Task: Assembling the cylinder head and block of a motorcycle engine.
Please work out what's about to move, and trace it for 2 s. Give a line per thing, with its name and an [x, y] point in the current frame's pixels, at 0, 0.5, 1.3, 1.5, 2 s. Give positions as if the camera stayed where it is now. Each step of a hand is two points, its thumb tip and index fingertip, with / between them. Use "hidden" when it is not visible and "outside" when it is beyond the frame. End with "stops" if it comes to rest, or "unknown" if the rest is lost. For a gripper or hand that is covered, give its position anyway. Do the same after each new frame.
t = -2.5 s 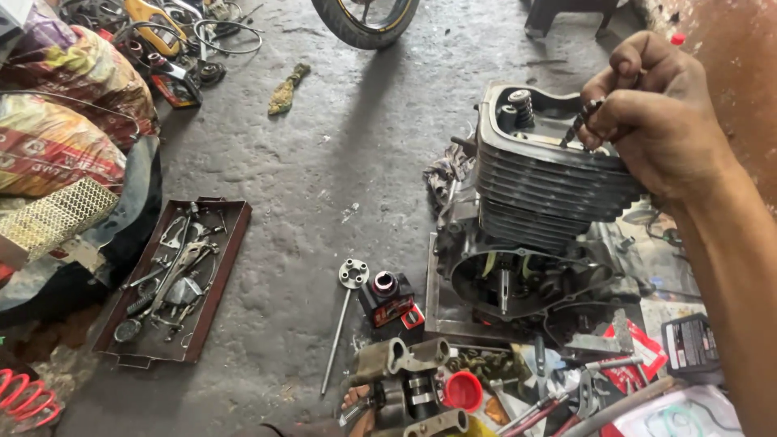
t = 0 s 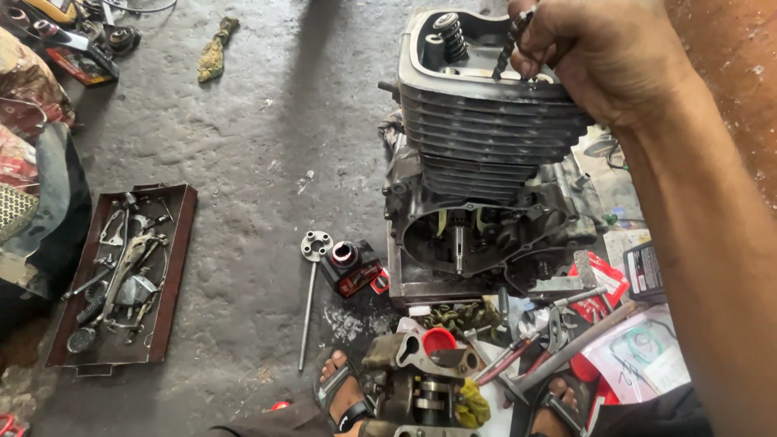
camshaft holder with rocker arms: hidden hidden [534, 23] [542, 42] [543, 63]
metal timing chain: [509, 49] [525, 47] [538, 127] [540, 126] [543, 113]
right hand: [533, 39]/[548, 29] [551, 30]/outside [544, 143]/[592, 88] [551, 136]/[594, 95] [548, 125]/[592, 97]

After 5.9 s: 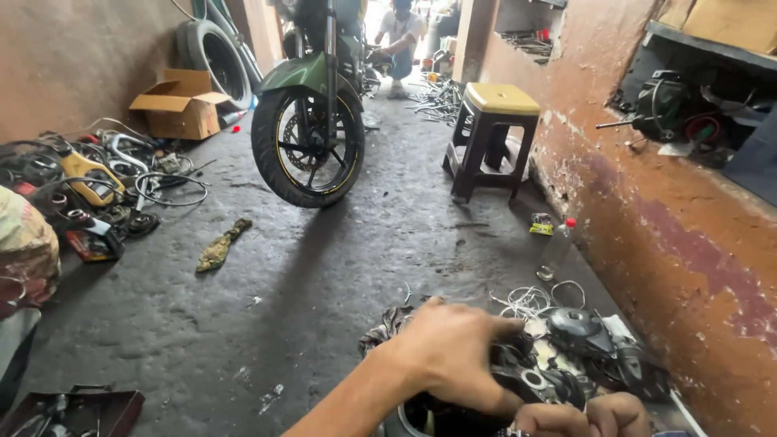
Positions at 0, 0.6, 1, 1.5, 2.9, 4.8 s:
camshaft holder with rocker arms: [516, 379] [482, 374] [431, 329] [431, 329] [448, 356] [437, 380]
metal timing chain: hidden [458, 425] [470, 398] [459, 369] [453, 403] hidden
left hand: [512, 407]/[513, 324] [548, 338]/[505, 293] [388, 392]/[406, 366] [463, 387]/[448, 366] [451, 402]/[437, 392] unknown

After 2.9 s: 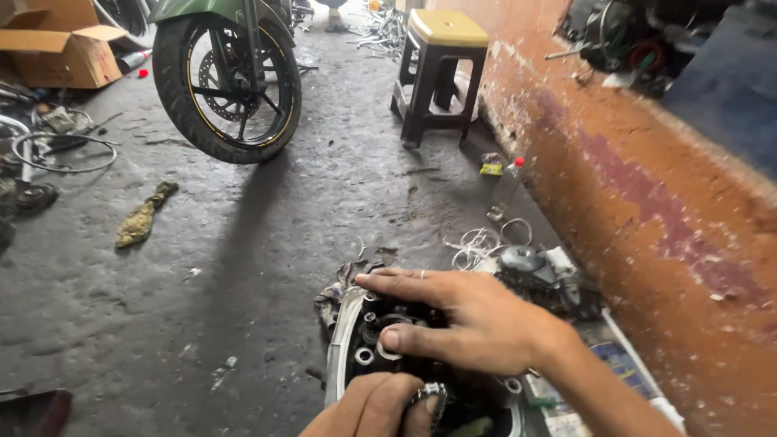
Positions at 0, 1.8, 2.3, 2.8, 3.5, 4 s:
camshaft holder with rocker arms: [419, 340] [410, 379] [423, 356] [412, 321] [384, 330] [379, 340]
metal timing chain: [430, 393] hidden [421, 409] [374, 381] [327, 390] [349, 410]
right hand: [390, 346]/[363, 280] [325, 368]/[316, 269] [443, 293]/[432, 272] [475, 327]/[466, 308] [483, 333]/[476, 317] [521, 301]/[497, 273]

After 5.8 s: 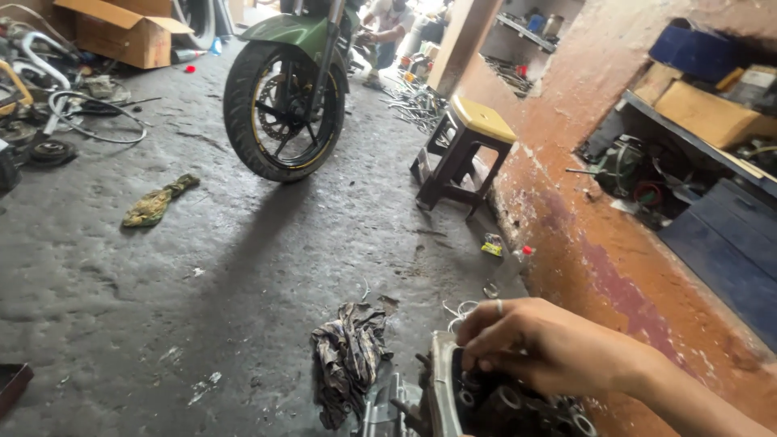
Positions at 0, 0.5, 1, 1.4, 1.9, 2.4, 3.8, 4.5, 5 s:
camshaft holder with rocker arms: [522, 401] [503, 389] [477, 386] [486, 361] [508, 377] [519, 388] [518, 378] [536, 389] [521, 364]
metal timing chain: hidden hidden outside [554, 408] [578, 431] [553, 420] [563, 410] [553, 416] [541, 390]
right hand: [487, 369]/[463, 368] [569, 398]/[553, 384] outside/[569, 424] outside/[572, 403] outside/[597, 424] outside/[593, 432] [597, 413]/[574, 392] outside [551, 350]/[554, 323]

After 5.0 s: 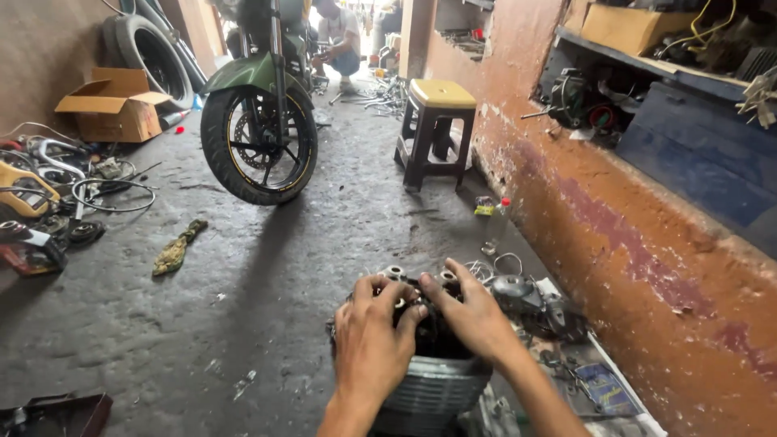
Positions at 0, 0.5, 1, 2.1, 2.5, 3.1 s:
camshaft holder with rocker arms: [421, 295] [425, 301] [428, 296] [442, 296] [443, 301] [437, 299]
metal timing chain: [413, 303] [421, 309] [420, 308] [435, 308] [434, 315] [405, 325]
left hand: [422, 310]/[408, 294] [428, 316]/[421, 300] [424, 312]/[419, 297] [436, 312]/[434, 299] [428, 317]/[429, 304] [416, 293]/[387, 276]
right hand: [426, 276]/[451, 259] [443, 272]/[444, 266] [455, 248]/[437, 267] [450, 320]/[456, 310] [447, 334]/[455, 323] [476, 273]/[479, 253]

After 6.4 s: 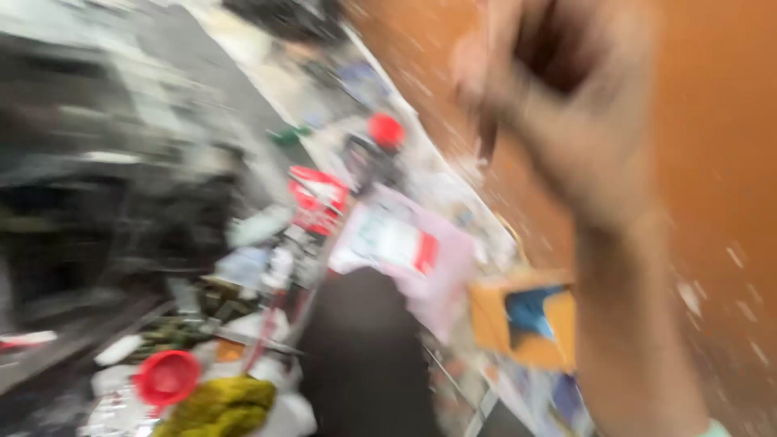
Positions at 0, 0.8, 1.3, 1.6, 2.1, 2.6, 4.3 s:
T-handle socket wrench: hidden hidden hidden [354, 77] outside [362, 86] hidden
left hand: [284, 144]/[290, 129] [266, 48]/[292, 14] outside unknown
right hand: [466, 90]/[486, 94] [490, 380]/[492, 368] unknown

